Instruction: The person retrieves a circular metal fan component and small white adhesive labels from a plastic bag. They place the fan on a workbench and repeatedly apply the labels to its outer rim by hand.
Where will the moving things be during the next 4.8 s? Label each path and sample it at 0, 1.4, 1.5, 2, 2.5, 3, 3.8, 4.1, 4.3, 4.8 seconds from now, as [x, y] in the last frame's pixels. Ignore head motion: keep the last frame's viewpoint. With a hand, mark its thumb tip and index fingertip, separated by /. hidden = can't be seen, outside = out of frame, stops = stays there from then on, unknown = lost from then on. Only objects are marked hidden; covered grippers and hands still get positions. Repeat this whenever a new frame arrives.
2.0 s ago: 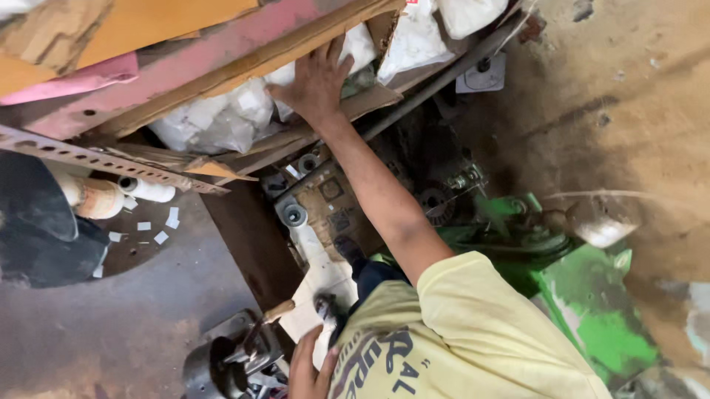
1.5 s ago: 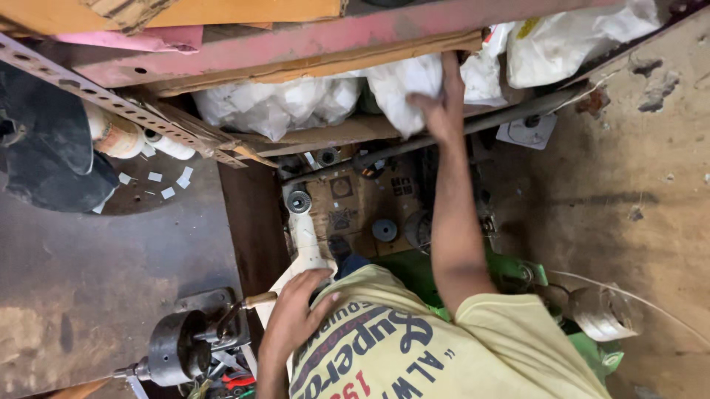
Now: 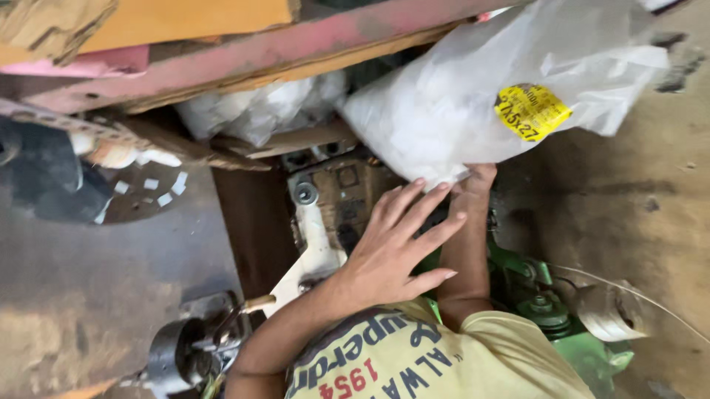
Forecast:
white plastic bag with yellow 27x5x27 sticker: [488, 98] [108, 171] [103, 165] [145, 76] [194, 93] [143, 91] [143, 91] [143, 91] [143, 91] [95, 102]
slotted metal fan stator ring: [40, 181] [40, 181] [40, 181] [40, 181] [40, 181] [40, 181] [36, 194] [33, 212] [23, 218] [28, 229]
left hand: [446, 274]/[454, 214] [364, 361]/[341, 366] [351, 376]/[329, 380] outside [189, 387]/[170, 388] [105, 272]/[97, 261] outside/[9, 193] outside/[6, 220] outside outside/[6, 228]
right hand: [471, 155]/[474, 113] [132, 166]/[100, 153] [87, 146]/[57, 136] [161, 105]/[162, 77] [181, 110]/[205, 100] [161, 166]/[155, 154] [78, 144]/[63, 139] [54, 130]/[40, 131] [92, 127]/[86, 132] [123, 134]/[101, 125]

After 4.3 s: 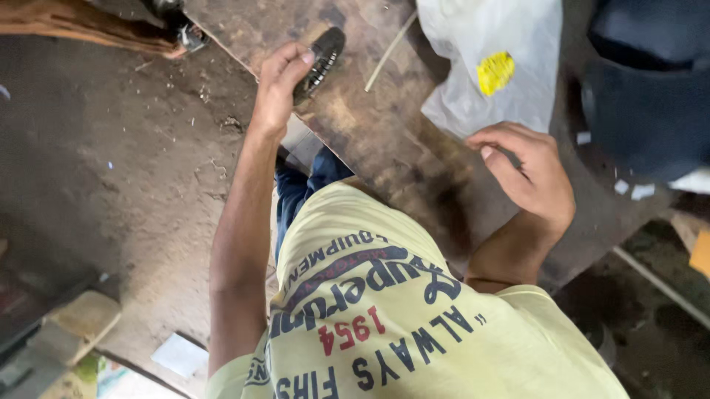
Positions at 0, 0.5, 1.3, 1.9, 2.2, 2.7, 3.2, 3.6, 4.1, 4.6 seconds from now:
white plastic bag with yellow 27x5x27 sticker: [494, 53] [468, 18] [495, 26] [482, 19] [480, 10] outside outside [465, 0] stops
slotted metal fan stator ring: [316, 64] [304, 67] [290, 47] [290, 52] [294, 44] [297, 26] [288, 34] [298, 88] [290, 83] [292, 87]
small white label piece: hidden hidden hidden hidden hidden hidden hidden [357, 146] [296, 105] [306, 108]
left hand: [306, 54]/[311, 65] [298, 55]/[302, 66] [256, 34]/[265, 32] [271, 39]/[278, 54] [278, 34]/[280, 49] [292, 22]/[299, 9] [263, 23]/[279, 28] [272, 77]/[276, 67] [271, 86]/[275, 93] [262, 79]/[276, 79]
right hand: [482, 151]/[470, 139] [467, 137]/[469, 110] [486, 60]/[495, 42] [499, 56]/[515, 42] [494, 57]/[508, 43] [376, 28]/[385, 14] [445, 106]/[450, 97] [363, 156]/[362, 144] [301, 108]/[305, 105] [312, 108]/[317, 110]

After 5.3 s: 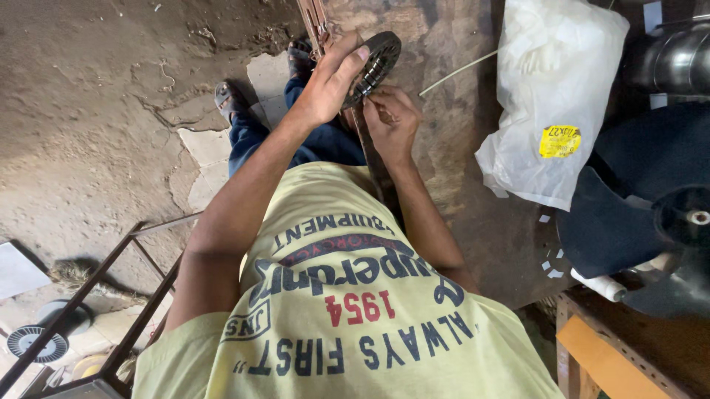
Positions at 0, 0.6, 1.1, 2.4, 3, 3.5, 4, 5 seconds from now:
slotted metal fan stator ring: [369, 69] [369, 67] [359, 68] [387, 119] [383, 106] [405, 110] [418, 100] [451, 75]
small white label piece: [365, 99] [358, 97] [351, 96] hidden hidden hidden hidden [511, 173]
left hand: [361, 55]/[361, 59] [358, 109]/[355, 99] [351, 151]/[342, 133] [400, 91]/[396, 92] [402, 72]/[400, 86] [422, 70]/[413, 88] [433, 50]/[419, 83] [390, 28]/[399, 37]
right hand: [369, 104]/[371, 99] [371, 98]/[394, 86] [367, 110]/[384, 91] [386, 98]/[399, 82] [378, 87]/[390, 82] [399, 88]/[408, 79] [406, 80]/[414, 81] [513, 172]/[513, 167]

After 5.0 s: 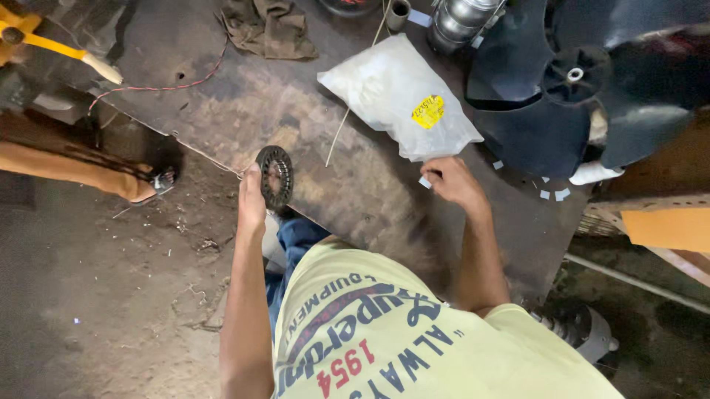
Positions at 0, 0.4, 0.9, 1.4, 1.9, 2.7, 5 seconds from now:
white plastic bag with yellow 27x5x27 sticker: [397, 98] [417, 93] [432, 91] [497, 263] [465, 301] [662, 323] [700, 235]
slotted metal fan stator ring: [274, 177] [284, 168] [317, 156] [356, 99] stops
left hand: [254, 172]/[270, 169] [269, 161]/[284, 170] [335, 184]/[325, 166] [362, 230]/[366, 162] [445, 290]/[460, 291] [580, 264]/[587, 242] [527, 233]/[527, 218]
right hand: [425, 180]/[423, 176] [457, 133]/[465, 117] [447, 147]/[458, 132] [496, 236]/[488, 233] [472, 344]/[515, 333] [639, 330]/[658, 341] unknown

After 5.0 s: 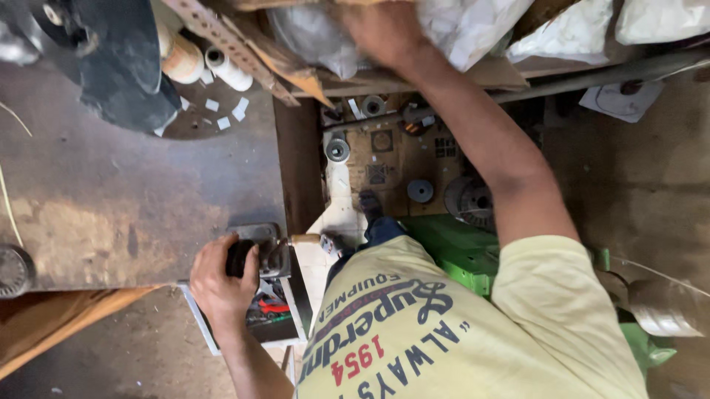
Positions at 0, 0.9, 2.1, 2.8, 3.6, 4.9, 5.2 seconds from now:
white plastic bag with crumpled yellow sticker: [331, 39] [321, 19] hidden [395, 72] [87, 356] outside outside
left hand: [251, 247]/[233, 236] [238, 245]/[219, 237] [349, 191]/[340, 169] [399, 116]/[344, 47] outside/[20, 388] [245, 263]/[249, 262] [233, 230]/[236, 229]

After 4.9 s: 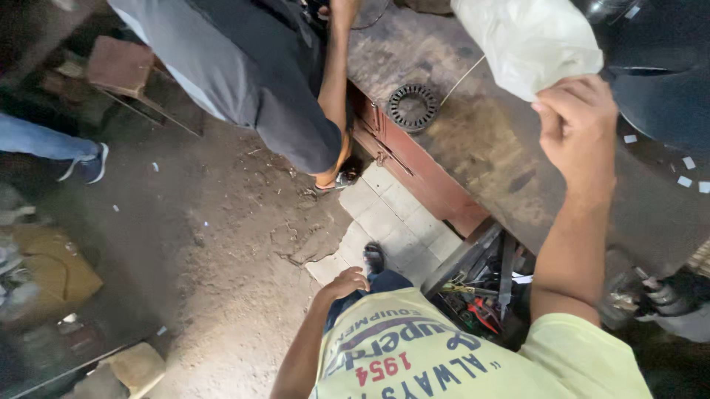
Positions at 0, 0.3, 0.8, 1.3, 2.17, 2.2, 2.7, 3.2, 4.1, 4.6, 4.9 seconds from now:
white plastic bag with crumpled yellow sticker: [530, 42] [507, 60] [509, 69] [471, 72] [465, 57] [467, 55] [466, 51] [456, 40] [453, 37] [462, 33] [467, 21]
small bunch of white label pieces: hidden hidden hidden hidden hidden hidden hidden hidden hidden [499, 69] [517, 73]
left hand: [366, 291]/[366, 292] [382, 259]/[380, 259] [346, 130]/[344, 128] [301, 51]/[298, 43] [409, 162]/[403, 149] [414, 157]/[408, 144] [451, 86]/[430, 48] [444, 87]/[435, 55] [445, 80]/[435, 48] [445, 70]/[435, 36] [448, 57]/[440, 22]
right hand: [545, 112]/[543, 112] [524, 116]/[519, 109] [518, 107]/[517, 98] [503, 115]/[494, 107] [500, 94]/[508, 101] [502, 93]/[509, 100] [490, 81]/[493, 71] [469, 72]/[477, 58] [483, 62]/[485, 41] [493, 68]/[498, 63] [513, 70]/[514, 63]

